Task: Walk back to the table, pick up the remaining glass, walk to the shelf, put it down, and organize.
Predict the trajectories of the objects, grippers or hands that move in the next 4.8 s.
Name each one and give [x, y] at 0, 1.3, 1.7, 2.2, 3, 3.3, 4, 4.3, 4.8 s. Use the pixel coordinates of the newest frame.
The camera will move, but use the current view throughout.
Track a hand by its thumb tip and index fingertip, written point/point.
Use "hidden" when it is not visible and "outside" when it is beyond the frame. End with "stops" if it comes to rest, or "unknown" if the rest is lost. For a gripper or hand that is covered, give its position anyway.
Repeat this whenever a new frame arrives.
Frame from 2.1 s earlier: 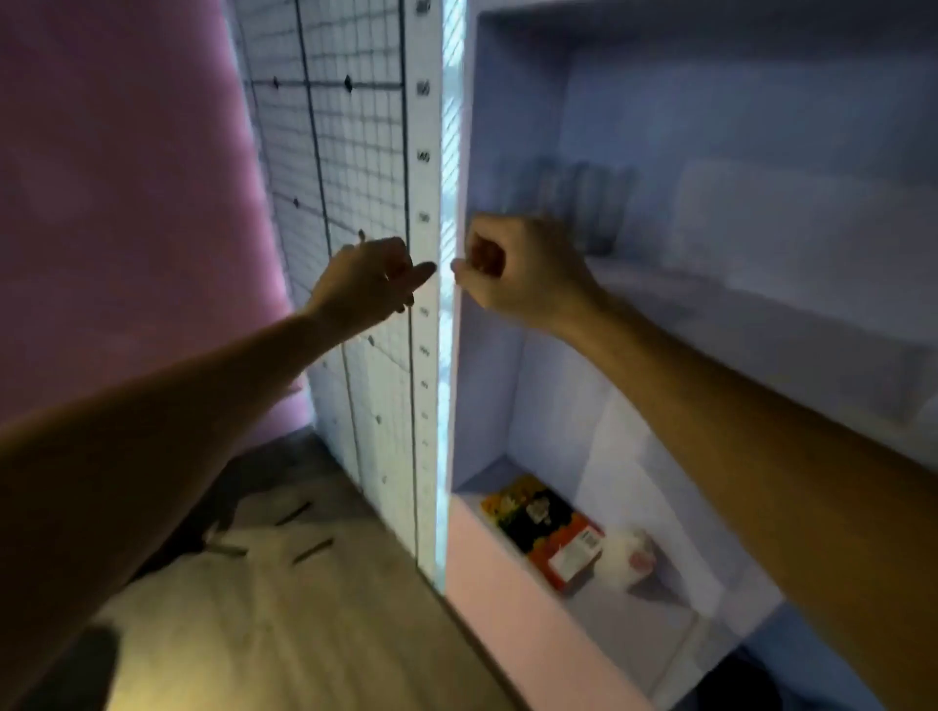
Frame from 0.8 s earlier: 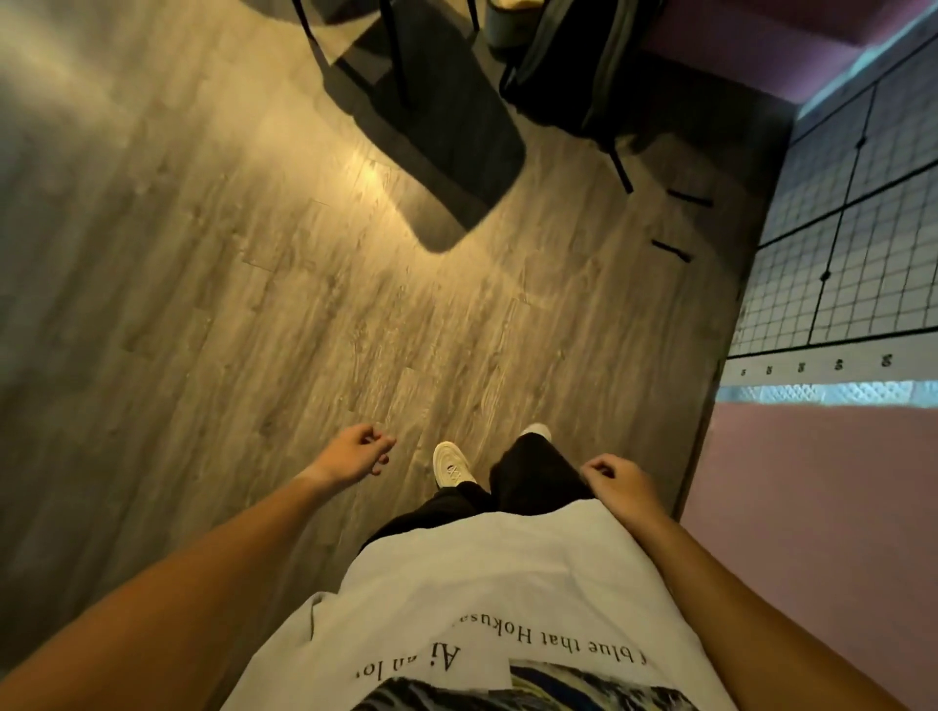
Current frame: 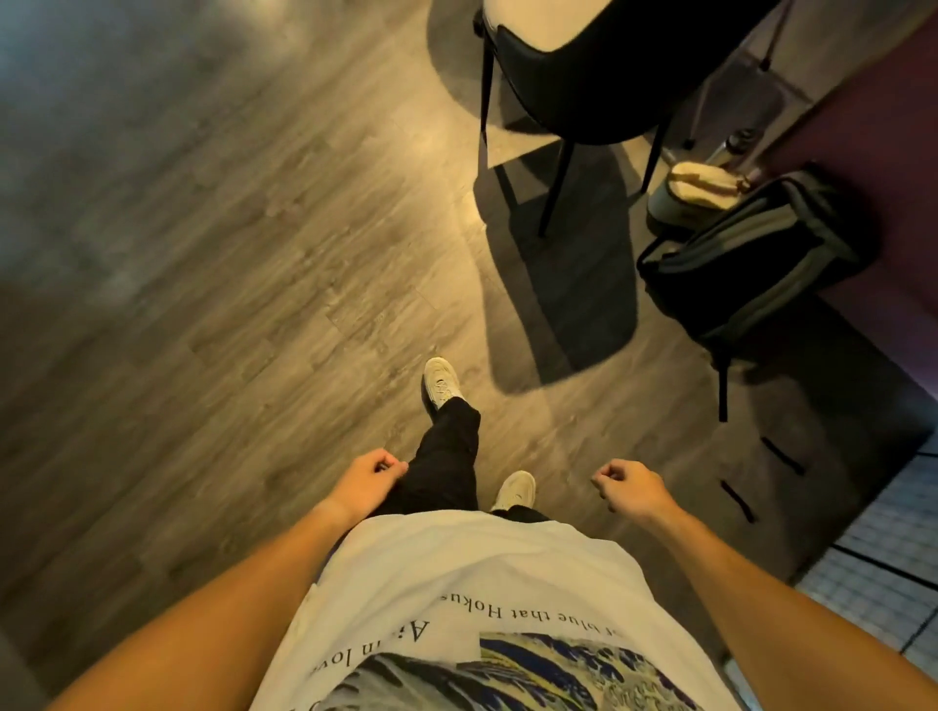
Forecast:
left hand: [401, 456]/[400, 469] outside outside outside outside outside outside outside outside
right hand: [593, 471]/[592, 484] outside outside outside outside outside outside outside outside

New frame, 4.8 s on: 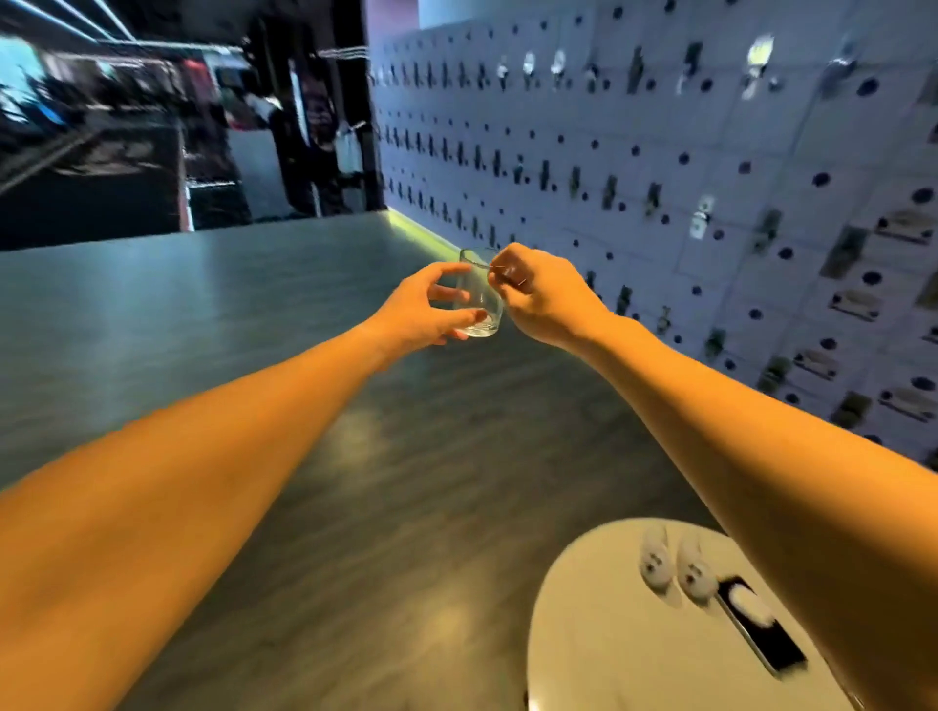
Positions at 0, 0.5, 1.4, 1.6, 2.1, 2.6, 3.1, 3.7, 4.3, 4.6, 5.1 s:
clear drinking glass: [479, 293] [107, 247] outside hidden hidden hidden hidden hidden hidden hidden hidden
left hand: [473, 309]/[462, 265] [110, 261]/[81, 221] outside unknown
right hand: [488, 273]/[485, 270] [102, 221]/[107, 224] outside unknown

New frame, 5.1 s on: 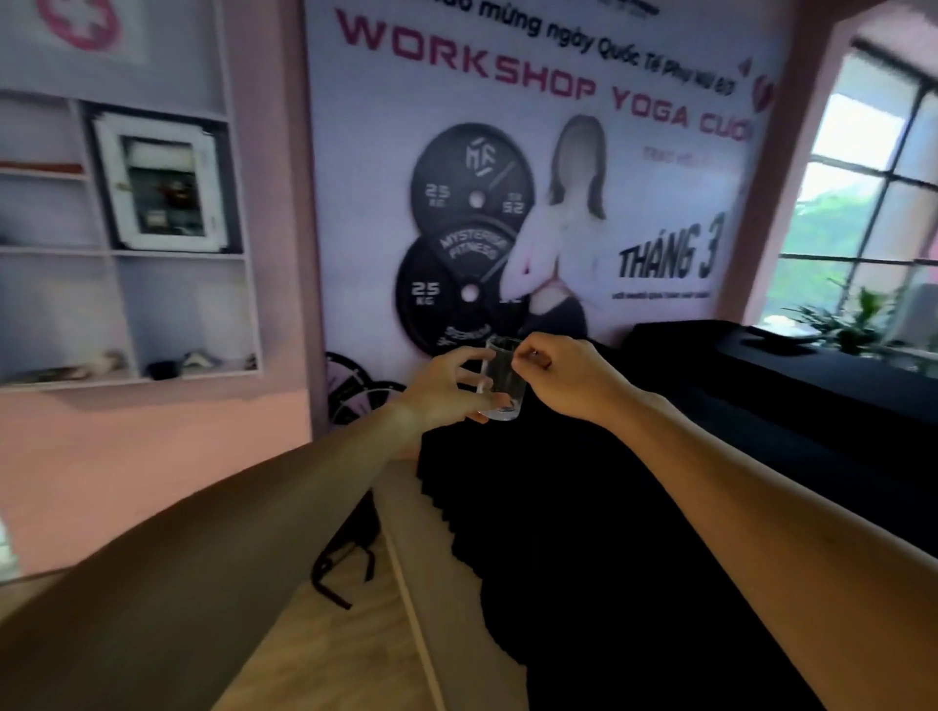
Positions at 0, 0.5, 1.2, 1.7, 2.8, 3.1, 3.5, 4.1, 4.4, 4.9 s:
clear drinking glass: [503, 380] [377, 319] [332, 276] [247, 263] [40, 229] [14, 222] [22, 224] [23, 223] [13, 222] [4, 219]
left hand: [510, 402]/[500, 359] [385, 337]/[376, 312] [336, 290]/[326, 276] [246, 275]/[234, 260] [43, 243]/[19, 227] [19, 236]/outside [32, 236]/[5, 226] [32, 235]/[19, 229] [33, 235]/[22, 228] [14, 230]/[10, 241]
right hand: [515, 357]/[511, 363] [387, 311]/[384, 315] [336, 272]/[334, 275] [246, 257]/[245, 260] [39, 226]/[36, 226] [16, 218]/[14, 219] [24, 218]/[22, 220] [26, 217]/[25, 213] [29, 219]/[28, 211] [21, 217]/[21, 212]

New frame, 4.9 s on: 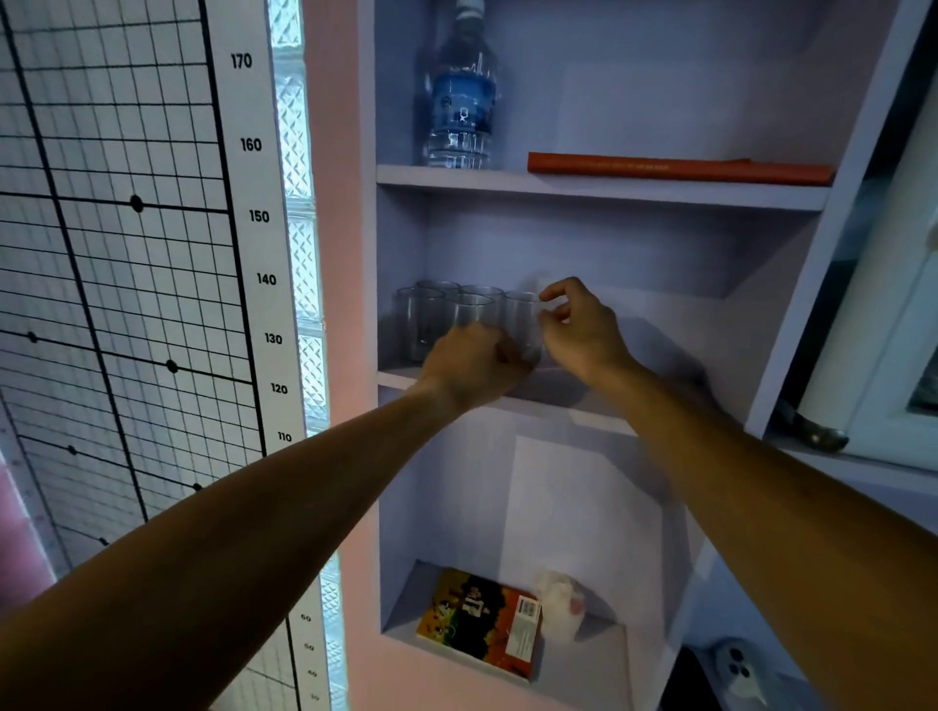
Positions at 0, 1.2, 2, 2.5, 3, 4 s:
clear drinking glass: [523, 328] [583, 349] [570, 334] stops
clear drinking glass: [419, 324] [419, 324] [419, 324] [431, 318] [456, 326] [623, 344]
left hand: [531, 356]/[509, 375] [577, 368]/[568, 353] [561, 365]/[552, 336] [432, 343]/[428, 356] [460, 354]/[445, 332] [619, 382]/[613, 339]
right hand: [543, 311]/[542, 298] [594, 337]/[607, 310] [586, 345]/[594, 304] [452, 310]/[438, 284] [483, 304]/[479, 305] [650, 336]/[649, 308]

